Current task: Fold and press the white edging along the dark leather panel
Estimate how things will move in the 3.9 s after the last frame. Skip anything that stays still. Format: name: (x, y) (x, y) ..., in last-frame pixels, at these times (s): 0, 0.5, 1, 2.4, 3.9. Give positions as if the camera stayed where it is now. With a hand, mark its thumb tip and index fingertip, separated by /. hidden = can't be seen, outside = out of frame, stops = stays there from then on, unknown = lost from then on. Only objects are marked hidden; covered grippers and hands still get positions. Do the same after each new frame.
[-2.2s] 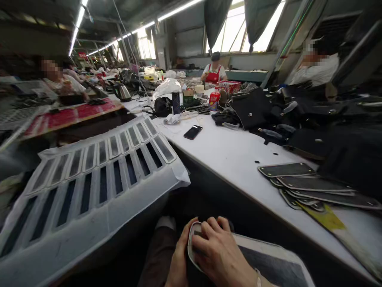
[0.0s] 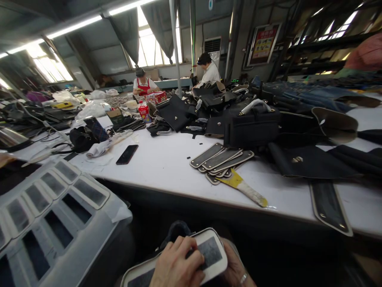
left hand: (199, 273)/(201, 263) (199, 267)/(213, 254) (210, 266)/(218, 257) (220, 277)/(222, 261) (125, 271)/(147, 270)
right hand: (209, 225)/(205, 236) (211, 228)/(206, 237) (224, 243)/(214, 237) (220, 260)/outside outside

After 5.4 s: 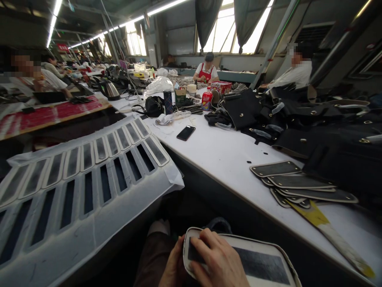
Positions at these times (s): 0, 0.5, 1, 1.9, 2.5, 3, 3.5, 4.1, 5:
dark leather bag with white-edged panel: (242, 261) (242, 263) (237, 261) (230, 258) hidden hidden (239, 255) (234, 257) (238, 254)
left hand: (181, 239)/(192, 237) (180, 241)/(193, 235) (188, 237)/(188, 225) (218, 241)/(222, 232) unknown
right hand: (197, 263)/(191, 249) (199, 259)/(191, 246) (264, 264)/(266, 247) (234, 237)/(230, 240) unknown

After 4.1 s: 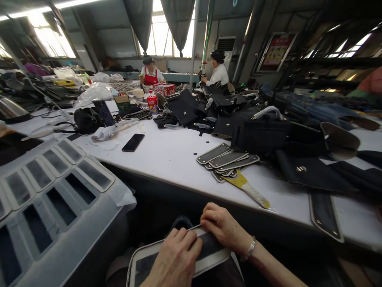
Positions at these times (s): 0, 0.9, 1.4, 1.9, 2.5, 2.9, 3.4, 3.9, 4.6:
dark leather bag with white-edged panel: (179, 257) (183, 250) (184, 249) (186, 251) (195, 249) (196, 246) (197, 249) (195, 250) (197, 245)
left hand: (190, 256)/(202, 247) (212, 247)/(217, 231) (216, 249)/(219, 233) (211, 239)/(217, 241) (217, 226)/(224, 225) (217, 227)/(225, 228) (216, 228)/(227, 233) (216, 228)/(228, 236) (216, 228)/(225, 232)
right hand: (203, 219)/(201, 227) (218, 220)/(214, 232) (219, 219)/(214, 230) (223, 238)/(221, 231) (224, 235)/(220, 233) (227, 235)/(219, 232) (227, 239)/(219, 237) (228, 244)/(221, 246) (223, 229)/(221, 231)

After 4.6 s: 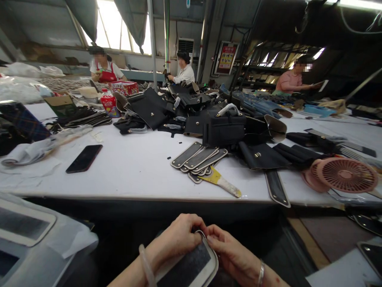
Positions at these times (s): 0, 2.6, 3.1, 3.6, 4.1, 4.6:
dark leather bag with white-edged panel: (182, 269) outside outside outside (169, 285) outside
right hand: (207, 238)/(204, 239) outside outside outside outside outside

